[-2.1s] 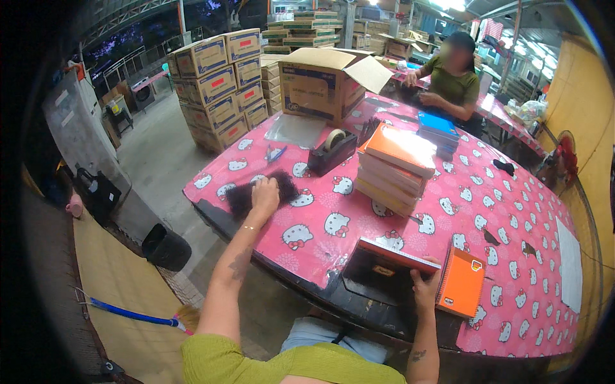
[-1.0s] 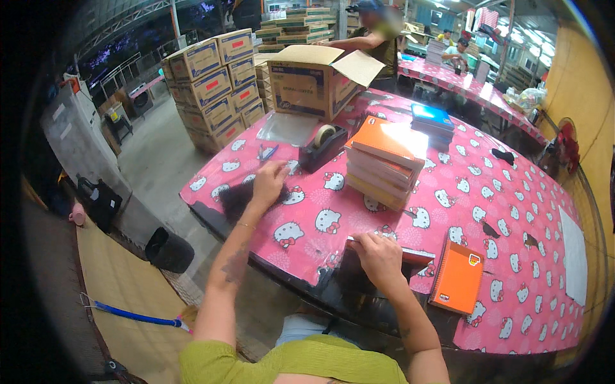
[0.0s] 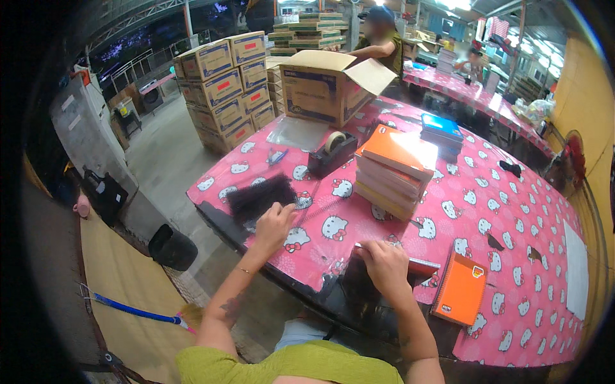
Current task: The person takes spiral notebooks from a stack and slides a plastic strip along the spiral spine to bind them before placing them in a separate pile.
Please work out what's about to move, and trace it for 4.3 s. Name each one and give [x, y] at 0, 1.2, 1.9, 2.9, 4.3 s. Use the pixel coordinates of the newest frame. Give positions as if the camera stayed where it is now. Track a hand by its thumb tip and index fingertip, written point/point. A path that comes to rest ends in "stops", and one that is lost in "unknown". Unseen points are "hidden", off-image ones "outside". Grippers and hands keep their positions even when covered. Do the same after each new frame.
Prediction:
orange spiral notebook: [411, 266] [409, 265] [410, 266] [410, 266] [392, 262]
thin black spiral coil: hidden hidden [300, 204] [326, 253] [339, 244]
left hand: [295, 216]/[292, 212] [331, 219]/[333, 209] [312, 189]/[314, 183] [341, 249]/[342, 241] [353, 256]/[353, 244]
right hand: [360, 251]/[365, 248] [357, 250]/[362, 246] [358, 250]/[363, 247] [357, 249]/[363, 247] [373, 261]/[372, 254]

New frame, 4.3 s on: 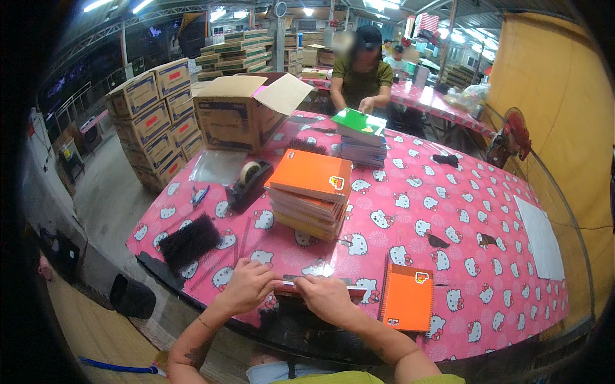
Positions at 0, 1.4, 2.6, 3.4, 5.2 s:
orange spiral notebook: [322, 288] [302, 290] [296, 292] [285, 294] [406, 296]
thin black spiral coil: [264, 279] [269, 284] [281, 285] [284, 289] [382, 294]
left hand: [281, 289]/[279, 278] [307, 316]/[292, 285] [314, 329]/[304, 295] [328, 321]/[318, 288] [382, 314]/[392, 310]
right hand: [302, 291]/[300, 284] [305, 293]/[303, 280] [318, 298]/[318, 290] [318, 302]/[312, 295] [432, 295]/[440, 278]

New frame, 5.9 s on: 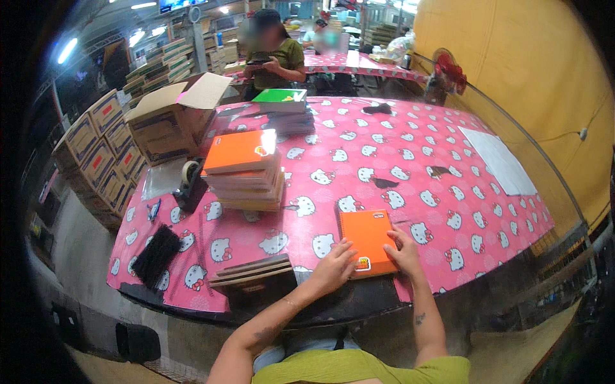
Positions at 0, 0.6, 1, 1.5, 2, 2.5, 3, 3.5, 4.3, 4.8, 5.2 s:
orange spiral notebook: [240, 150] [237, 145] [268, 251] [254, 273] [276, 265] [278, 267] [285, 265] [285, 263] [254, 270] [259, 266] [269, 268]
thin black spiral coil: [201, 239] [201, 239] [201, 239] [201, 239] [193, 252] [204, 283] [211, 290] [207, 282] [221, 273] [228, 268] [237, 273]
left hand: [354, 262]/[356, 252] [224, 169]/[228, 157] [246, 253]/[248, 237] [242, 284]/[229, 264] [199, 247]/[193, 242] [216, 269]/[212, 259] [223, 278]/[220, 272] [232, 276]/[228, 265] [270, 292]/[239, 266] [278, 294]/[254, 264] [282, 285]/[262, 254]
right hand: [386, 246]/[389, 233] [324, 242]/[335, 214] [296, 259]/[296, 245] [280, 277]/[282, 250] [297, 268]/[302, 246] [241, 277]/[239, 267] [236, 273]/[240, 269] [241, 272]/[241, 267] [262, 269]/[254, 261] [268, 265]/[258, 254] [291, 264]/[287, 243]

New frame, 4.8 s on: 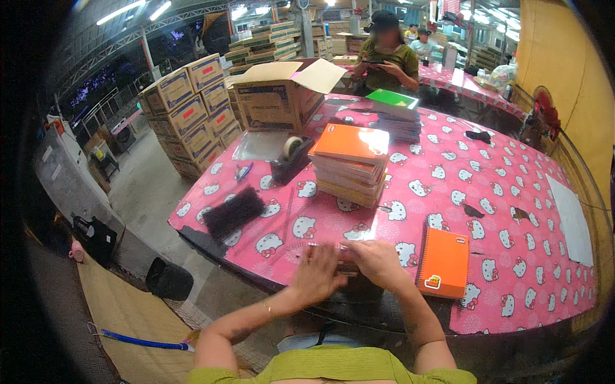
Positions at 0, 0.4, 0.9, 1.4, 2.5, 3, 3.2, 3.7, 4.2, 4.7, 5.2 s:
orange spiral notebook: [344, 253] [353, 258] [339, 255] [331, 255] [323, 254] [426, 227] [455, 252] [446, 266] stops
orange spiral notebook: [353, 142] [353, 142] [353, 142] [353, 142] [353, 142] [353, 142] [353, 142] [353, 142] [355, 144] [373, 219] [346, 251]
thin black spiral coil: [312, 246] [320, 253] [325, 249] [327, 250] [322, 250] [473, 244] [483, 255] [470, 268] stops
left hand: [347, 284]/[338, 250] [356, 277]/[350, 242] [356, 283]/[348, 248] [363, 275]/[352, 239] [362, 261]/[363, 252] [422, 223]/[424, 185] [440, 241]/[439, 216] [436, 256]/[439, 239] [348, 163]/[353, 155] [356, 204]/[369, 185] [336, 253]/[343, 237]
right hand: [353, 255]/[346, 242] [374, 261]/[378, 240] [363, 254]/[365, 247] [360, 264]/[355, 256] [372, 254]/[374, 252] [442, 262]/[458, 232] [478, 253]/[482, 235] [464, 271]/[472, 259] [412, 258]/[418, 241] [394, 242]/[404, 225] [362, 265]/[370, 246]

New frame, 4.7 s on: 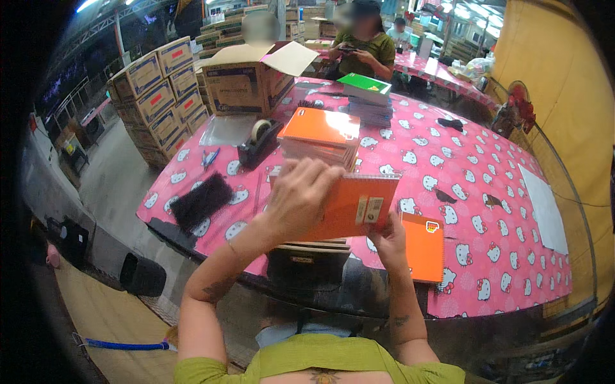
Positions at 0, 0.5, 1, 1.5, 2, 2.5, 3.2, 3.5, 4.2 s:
orange spiral notebook: [341, 204] [314, 238] [325, 245] [318, 246] [336, 247] [336, 246] [328, 244] [321, 246] [317, 245]
thin black spiral coil: hidden hidden [256, 197] [254, 202] [257, 256] [257, 254] [262, 245] [266, 241] [284, 242]
left hand: [323, 189]/[336, 169] [304, 241]/[311, 224] [257, 198]/[257, 192] [264, 192]/[263, 180] [269, 251]/[267, 242] [269, 247]/[265, 238] [282, 247]/[280, 235] [285, 243]/[278, 237] [309, 255]/[289, 220]
right hand: [363, 227]/[373, 209] [331, 252]/[338, 232] [344, 254]/[354, 234] [301, 259]/[303, 237] [284, 244]/[286, 239] [284, 245]/[287, 241] [296, 243]/[297, 233] [304, 246]/[303, 239] [325, 248]/[319, 238]

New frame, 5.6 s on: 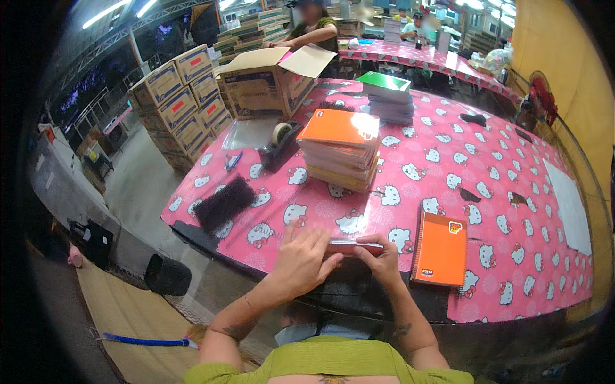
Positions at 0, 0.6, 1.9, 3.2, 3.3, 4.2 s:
orange spiral notebook: [338, 248] [337, 246] [320, 247] [356, 239] [397, 223] [443, 251]
thin black spiral coil: [322, 242] [321, 240] [313, 242] [361, 226] [369, 229] [423, 245]
left hand: [340, 259]/[328, 230] [335, 255]/[326, 227] [358, 266]/[340, 226] [348, 240]/[354, 227] [386, 243]/[394, 234] [393, 201]/[402, 191]
right hand: [354, 249]/[356, 241] [353, 251]/[356, 243] [350, 257]/[343, 247] [408, 245]/[418, 226] [451, 253]/[463, 232] [467, 266]/[479, 253]

